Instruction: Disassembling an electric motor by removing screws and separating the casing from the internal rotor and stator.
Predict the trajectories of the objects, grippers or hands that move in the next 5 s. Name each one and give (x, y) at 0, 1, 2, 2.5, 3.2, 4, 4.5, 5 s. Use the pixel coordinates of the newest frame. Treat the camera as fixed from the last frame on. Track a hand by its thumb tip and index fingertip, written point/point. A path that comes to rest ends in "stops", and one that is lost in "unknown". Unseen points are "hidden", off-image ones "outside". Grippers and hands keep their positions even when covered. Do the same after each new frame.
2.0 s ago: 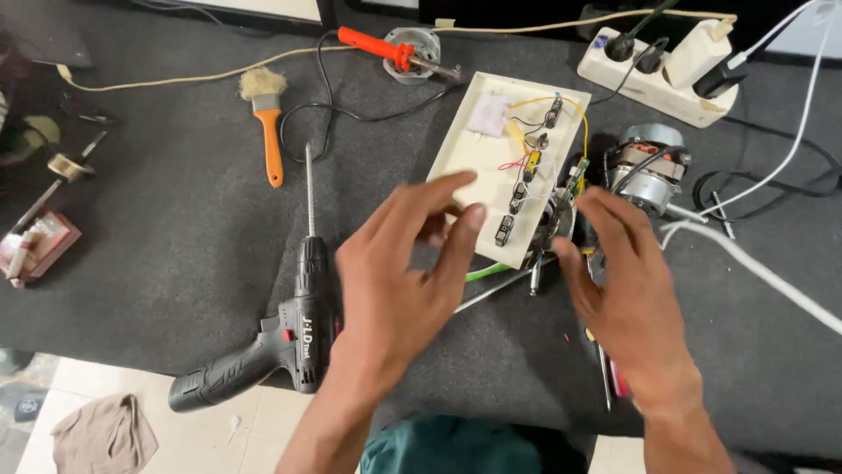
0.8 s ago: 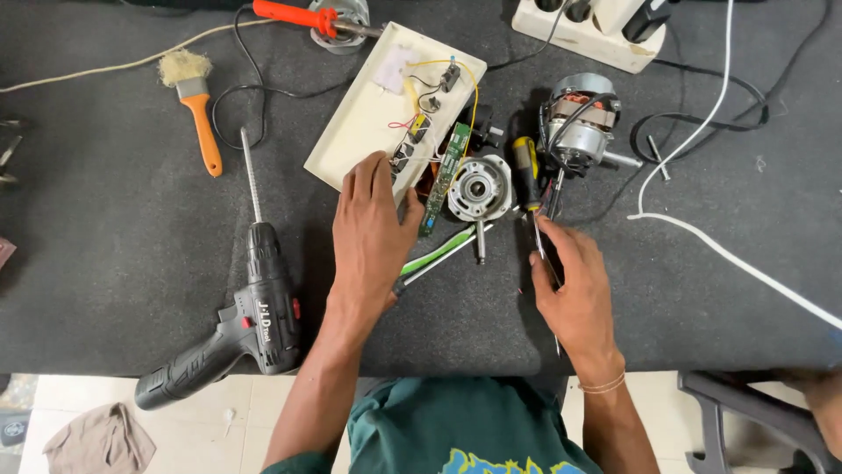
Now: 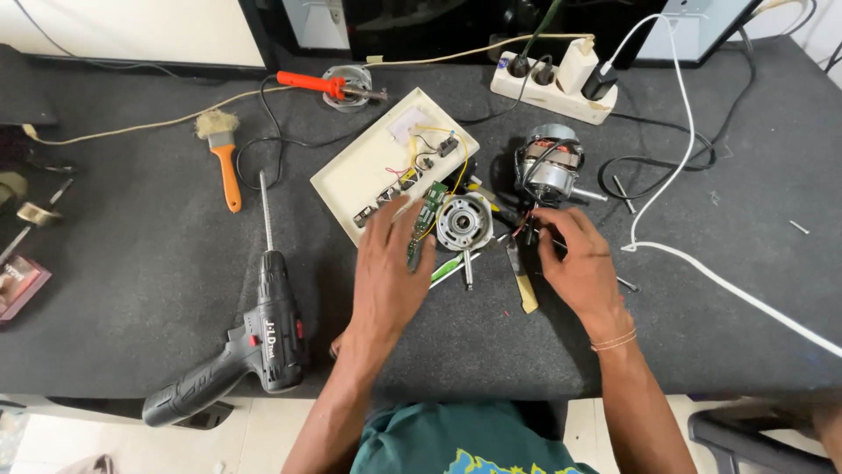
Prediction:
silver electric motor: (551, 163) (551, 163) (564, 188) (574, 192) (572, 181) stops
left hand: (425, 242)/(418, 202) (463, 268)/(447, 233) (544, 217)/(549, 159) (545, 217)/(547, 155) (551, 188)/(538, 160) (546, 188)/(546, 162) (522, 191)/(540, 177) (550, 205)/(558, 189)
right hand: (544, 232)/(531, 215) (555, 218)/(550, 203) (598, 153)/(594, 166) (636, 159)/(625, 133) (626, 144)/(560, 137) (614, 149)/(580, 126) (627, 195)/(590, 112) (632, 162)/(584, 133)

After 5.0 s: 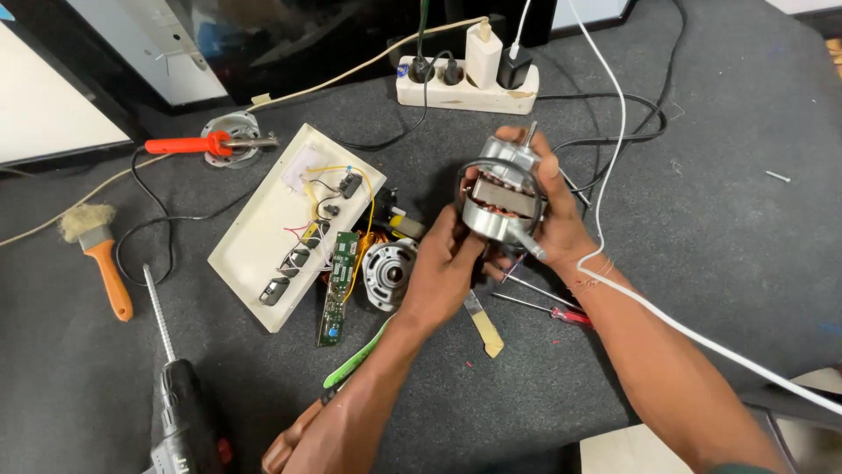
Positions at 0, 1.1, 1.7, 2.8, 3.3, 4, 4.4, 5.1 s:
silver electric motor: (504, 192) (497, 200) (510, 185) (501, 183) (535, 162) (538, 172) (535, 178) (561, 152)
left hand: (479, 232)/(487, 207) (476, 236)/(492, 224) (462, 223)/(466, 201) (527, 324)/(504, 341) (553, 369)/(579, 354) (488, 239)/(520, 248) (525, 262)/(530, 264) (526, 282)/(540, 284)
right hand: (554, 167)/(497, 137) (540, 174)/(492, 141) (541, 139)/(493, 144) (530, 137)/(483, 154) (582, 119)/(522, 141) (579, 158)/(558, 113) (577, 162)/(544, 119) (620, 119)/(546, 115)

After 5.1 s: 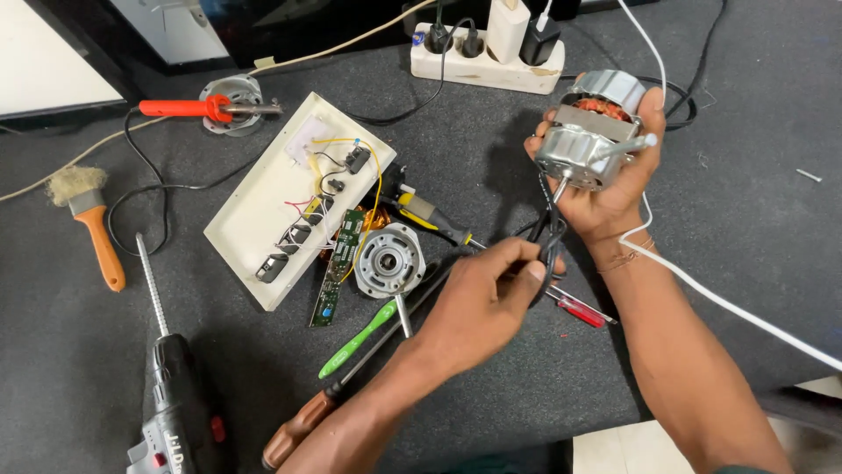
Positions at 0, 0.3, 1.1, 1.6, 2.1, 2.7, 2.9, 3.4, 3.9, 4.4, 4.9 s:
silver electric motor: (591, 132) (599, 127) (599, 121) (515, 185) (509, 196) (505, 197) (500, 203) (506, 210) (503, 199) (508, 210) (507, 201)
left hand: (542, 270)/(556, 273) (521, 244)/(505, 239) (468, 203)/(441, 214) (537, 244)/(490, 170) (531, 248)/(484, 180) (527, 250)/(475, 175) (531, 252)/(484, 195) (519, 259)/(468, 179) (506, 251)/(468, 158) (498, 248)/(469, 175) (483, 235)/(466, 165)
right hand: (660, 98)/(577, 90) (668, 93)/(594, 102) (665, 100)/(594, 95) (527, 199)/(527, 132) (545, 205)/(507, 150) (533, 210)/(507, 148) (522, 237)/(487, 129) (511, 254)/(485, 140) (502, 239)/(497, 131) (499, 262)/(491, 147) (494, 242)/(500, 140)

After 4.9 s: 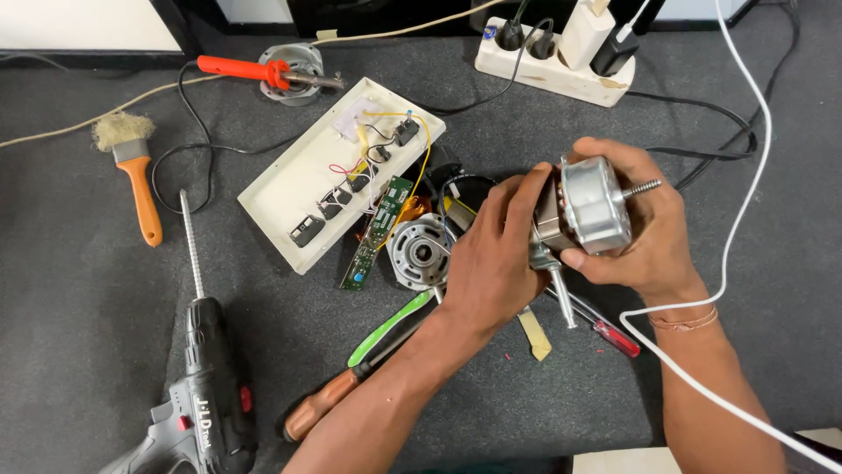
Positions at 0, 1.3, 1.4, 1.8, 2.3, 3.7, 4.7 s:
left hand: (541, 242)/(541, 169) (574, 272)/(542, 160) (558, 260)/(540, 160) (565, 269)/(537, 157) (567, 268)/(533, 159) (582, 274)/(549, 177) (573, 271)/(548, 174)
right hand: (562, 251)/(583, 148) (576, 258)/(590, 150) (571, 254)/(596, 149) (567, 248)/(586, 149) (571, 261)/(575, 153) (587, 252)/(578, 157) (588, 255)/(575, 158)

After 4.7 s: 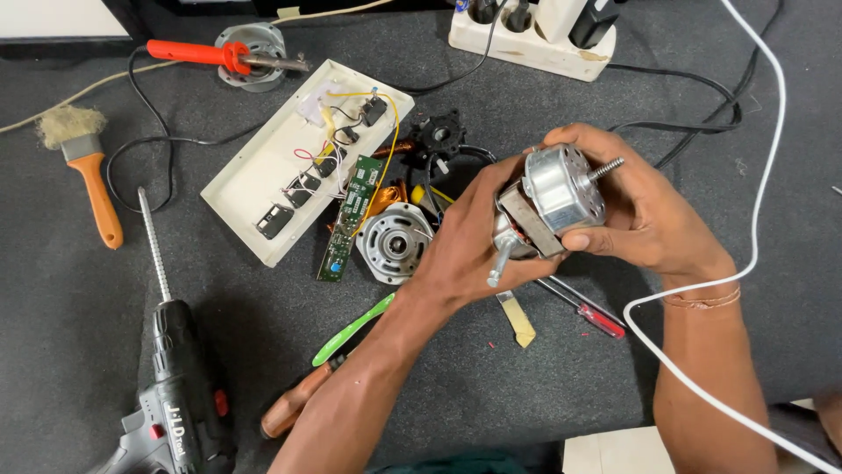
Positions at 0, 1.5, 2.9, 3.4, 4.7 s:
silver electric motor: (549, 201) (543, 194) (544, 210) (528, 204) (536, 207)
left hand: (553, 258)/(525, 156) (550, 244)/(509, 158) (555, 260)/(514, 178) (545, 248)/(500, 184) (562, 256)/(514, 182)
right hand: (567, 241)/(552, 138) (516, 223)/(544, 135) (580, 192)/(524, 145) (544, 196)/(514, 149) (536, 233)/(527, 146)

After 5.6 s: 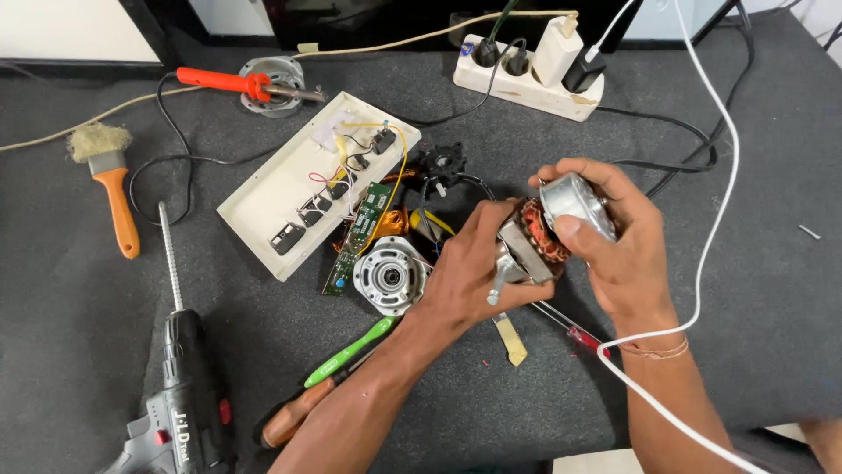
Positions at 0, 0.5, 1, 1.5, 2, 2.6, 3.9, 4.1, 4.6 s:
silver electric motor: (549, 230) (546, 228) (540, 227) (539, 222) (532, 225) (537, 236) (550, 248) (542, 271) (565, 270)
left hand: (556, 283)/(516, 214) (551, 282)/(512, 211) (549, 280)/(511, 206) (546, 275)/(511, 203) (542, 272)/(508, 204) (544, 284)/(520, 214) (550, 304)/(528, 223) (534, 300)/(518, 247) (535, 288)/(546, 237)
right hand: (552, 223)/(557, 167) (539, 229)/(555, 168) (548, 238)/(542, 170) (545, 241)/(538, 167) (545, 234)/(529, 173) (549, 253)/(526, 184) unknown

